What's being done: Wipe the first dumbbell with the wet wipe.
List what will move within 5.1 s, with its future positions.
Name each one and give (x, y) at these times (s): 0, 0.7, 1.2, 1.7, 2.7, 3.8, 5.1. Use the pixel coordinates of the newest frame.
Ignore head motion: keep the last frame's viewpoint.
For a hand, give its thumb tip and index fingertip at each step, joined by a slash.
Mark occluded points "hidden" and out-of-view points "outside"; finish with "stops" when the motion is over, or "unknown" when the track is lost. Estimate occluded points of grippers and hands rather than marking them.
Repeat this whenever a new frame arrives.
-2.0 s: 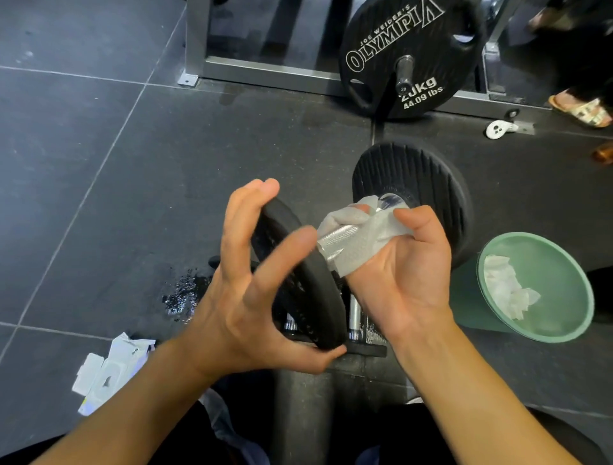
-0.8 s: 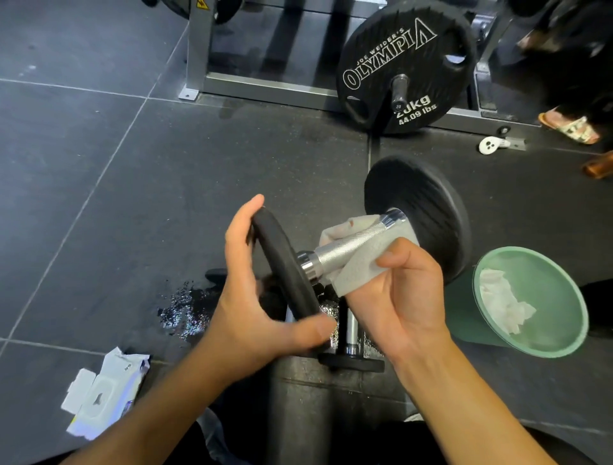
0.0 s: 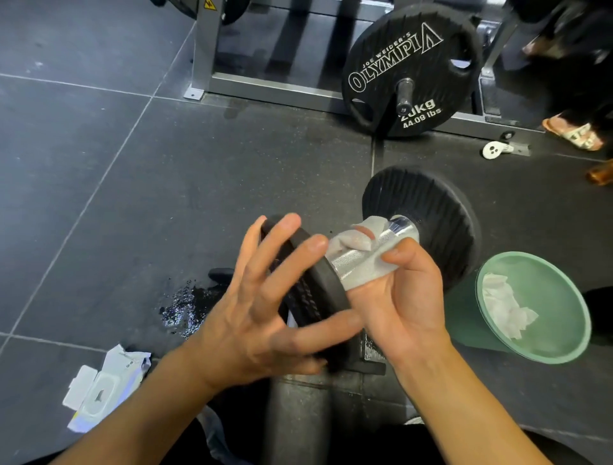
black dumbbell with chrome handle: (359, 254) (351, 258) (359, 252) (364, 260) (357, 256) (330, 263) (140, 295)
white wet wipe: (369, 254) (358, 265) (362, 258) (363, 260) (356, 264) (335, 272) (277, 304)
left hand: (333, 355)/(351, 280) (266, 240)/(342, 293) (345, 337)/(294, 225) (260, 229)/(323, 257) (269, 232)/(281, 257) (254, 238)/(318, 285) (132, 326)/(125, 324)
right hand: (374, 253)/(386, 238) (368, 258)/(366, 236) (378, 249)/(382, 236) (381, 251)/(386, 246) (366, 251)/(367, 243) (331, 263)/(328, 260) (286, 328)/(273, 297)

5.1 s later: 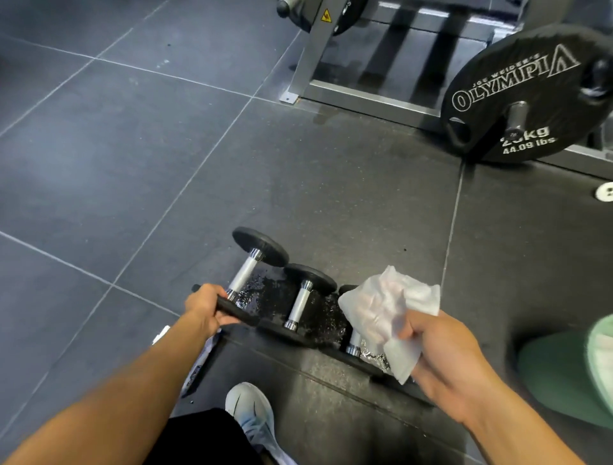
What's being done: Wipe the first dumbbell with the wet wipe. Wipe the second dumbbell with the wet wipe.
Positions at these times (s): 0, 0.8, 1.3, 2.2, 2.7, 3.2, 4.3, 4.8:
black dumbbell with chrome handle: (299, 305) (299, 305) (300, 301) (415, 346) hidden hidden outside outside
white wet wipe: (388, 312) (378, 318) (394, 319) (465, 258) (404, 363) (451, 446) (587, 364) (574, 326)
left hand: (226, 299)/(221, 297) (244, 299)/(245, 308) (291, 321)/(292, 337) (311, 317)/(306, 314) (408, 381)/(411, 363) (415, 401)/(462, 316) (428, 288)/(408, 330) (485, 318)/(477, 291)
right hand: (397, 337)/(382, 303) (384, 343)/(372, 312) (400, 344)/(384, 316) (447, 281)/(456, 213) (422, 402)/(404, 327) (404, 383)/(403, 386) outside (599, 276)/outside

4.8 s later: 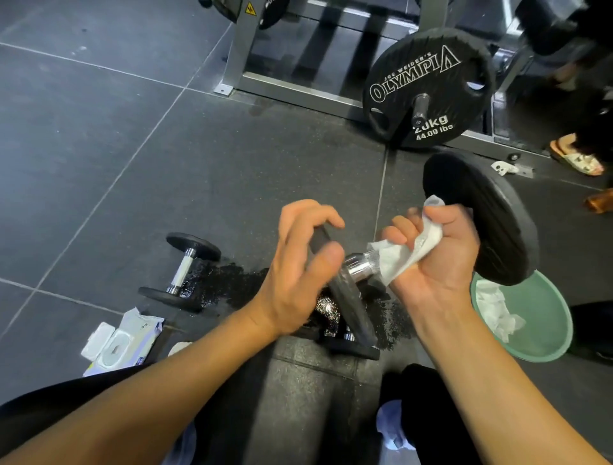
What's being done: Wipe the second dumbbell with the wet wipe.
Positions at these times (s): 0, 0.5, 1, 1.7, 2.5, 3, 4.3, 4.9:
black dumbbell with chrome handle: (407, 247) (396, 248) (376, 253) (356, 235) (349, 219) (355, 219) (357, 210) (357, 207)
white wet wipe: (407, 249) (395, 250) (357, 265) (344, 254) (337, 242) (345, 246) (341, 229) (344, 232)
left hand: (340, 247)/(341, 232) (332, 251)/(325, 217) (342, 298)/(318, 228) (343, 308)/(314, 227) (348, 314)/(319, 242) (282, 205)/(347, 238) (343, 264)/(305, 208) (275, 192)/(332, 225)
right hand: (417, 211)/(436, 223) (408, 216)/(427, 237) (369, 234)/(384, 253) (350, 224)/(359, 238) (330, 217)/(318, 214) (347, 211)/(363, 236) (346, 211)/(326, 210) (338, 222)/(325, 216)

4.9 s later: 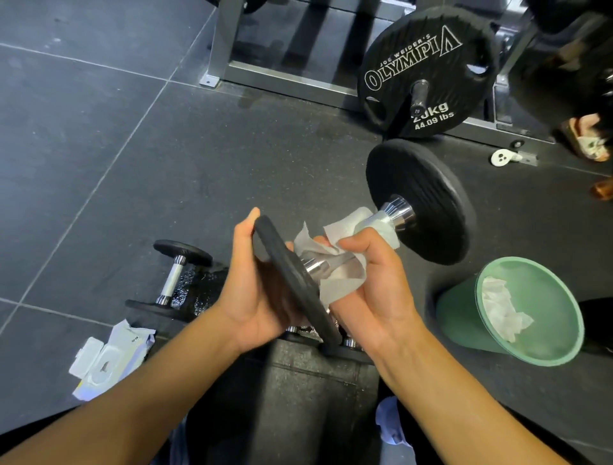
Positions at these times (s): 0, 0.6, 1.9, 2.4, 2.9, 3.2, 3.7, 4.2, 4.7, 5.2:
black dumbbell with chrome handle: (354, 242) (352, 246) (348, 239) (341, 244) (335, 242) (335, 243) (339, 242) (345, 245) (347, 249) (365, 247)
white wet wipe: (340, 254) (337, 254) (339, 248) (333, 249) (331, 251) (328, 244) (338, 246) (340, 247) (343, 253) (357, 247)
left hand: (259, 208)/(326, 243) (351, 338)/(312, 276) (257, 222)/(331, 250) (347, 338)/(314, 280) (243, 220)/(310, 251) (325, 331)/(287, 259) (258, 240)/(304, 249) (320, 303)/(287, 238) (267, 212)/(276, 242) (315, 271)/(296, 208)
right hand: (332, 243)/(317, 235) (340, 234)/(298, 231) (350, 233)/(348, 234) (339, 230)/(326, 235) (339, 225)/(339, 232) (344, 220)/(336, 225) (354, 218)/(348, 225) (355, 220)/(344, 221) (351, 225)/(340, 231) (366, 218)/(364, 222)

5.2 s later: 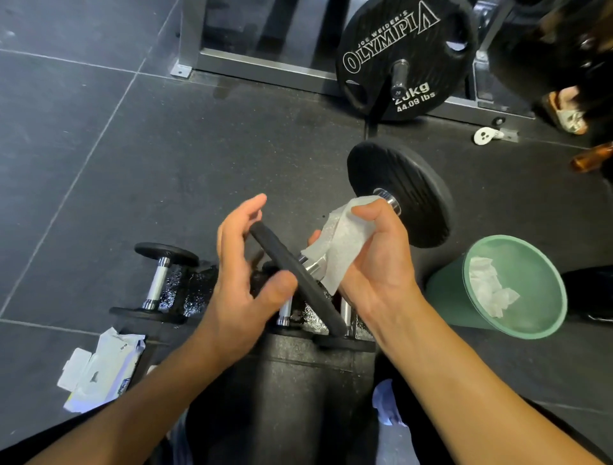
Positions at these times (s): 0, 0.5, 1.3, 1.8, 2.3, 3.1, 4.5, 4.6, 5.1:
black dumbbell with chrome handle: (347, 240) (339, 235) (321, 239) (332, 239) (340, 235) (344, 238) (349, 277) (352, 290) (359, 228)
white wet wipe: (340, 240) (332, 238) (323, 234) (335, 233) (345, 227) (342, 231) (348, 290) (350, 301) (349, 235)
left hand: (294, 270)/(272, 204) (252, 226)/(307, 256) (241, 229)/(248, 261) (273, 263)/(252, 225) (243, 227)/(292, 244) (287, 300)/(310, 274) (283, 323)/(310, 331) (287, 332)/(309, 338) (313, 279)/(308, 264)
right hand: (348, 209)/(346, 213) (330, 219)/(319, 213) (323, 229)/(301, 213) (332, 223)/(323, 209) (354, 209)/(339, 195) (339, 192)/(330, 194) (324, 243)/(352, 251) (328, 253)/(347, 260) (354, 193)/(364, 202)

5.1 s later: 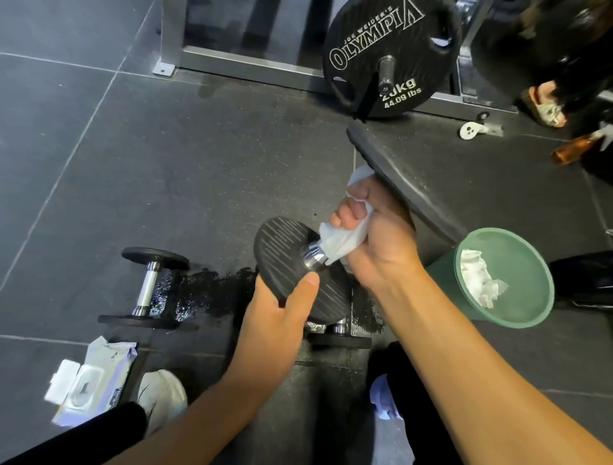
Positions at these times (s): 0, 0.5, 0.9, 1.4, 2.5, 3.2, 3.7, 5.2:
black dumbbell with chrome handle: (354, 225) (351, 218) (346, 225) (351, 226) (354, 240) (357, 220) (362, 233) (359, 232)
white wet wipe: (345, 233) (332, 231) (329, 235) (334, 252) (352, 250) (333, 238) (356, 245) (342, 246)
left hand: (310, 279)/(304, 264) (298, 269)/(301, 257) (291, 259)/(296, 258) (287, 259)/(306, 265) (291, 270)/(305, 277) (297, 257)/(306, 259) (293, 276)/(311, 286) (289, 266)/(293, 276)
right hand: (348, 190)/(359, 200) (317, 214)/(335, 227) (311, 215)/(328, 222) (321, 213)/(350, 221) (332, 205)/(355, 215) (323, 215)/(340, 220) (347, 190)/(375, 216) (342, 210)/(359, 229)

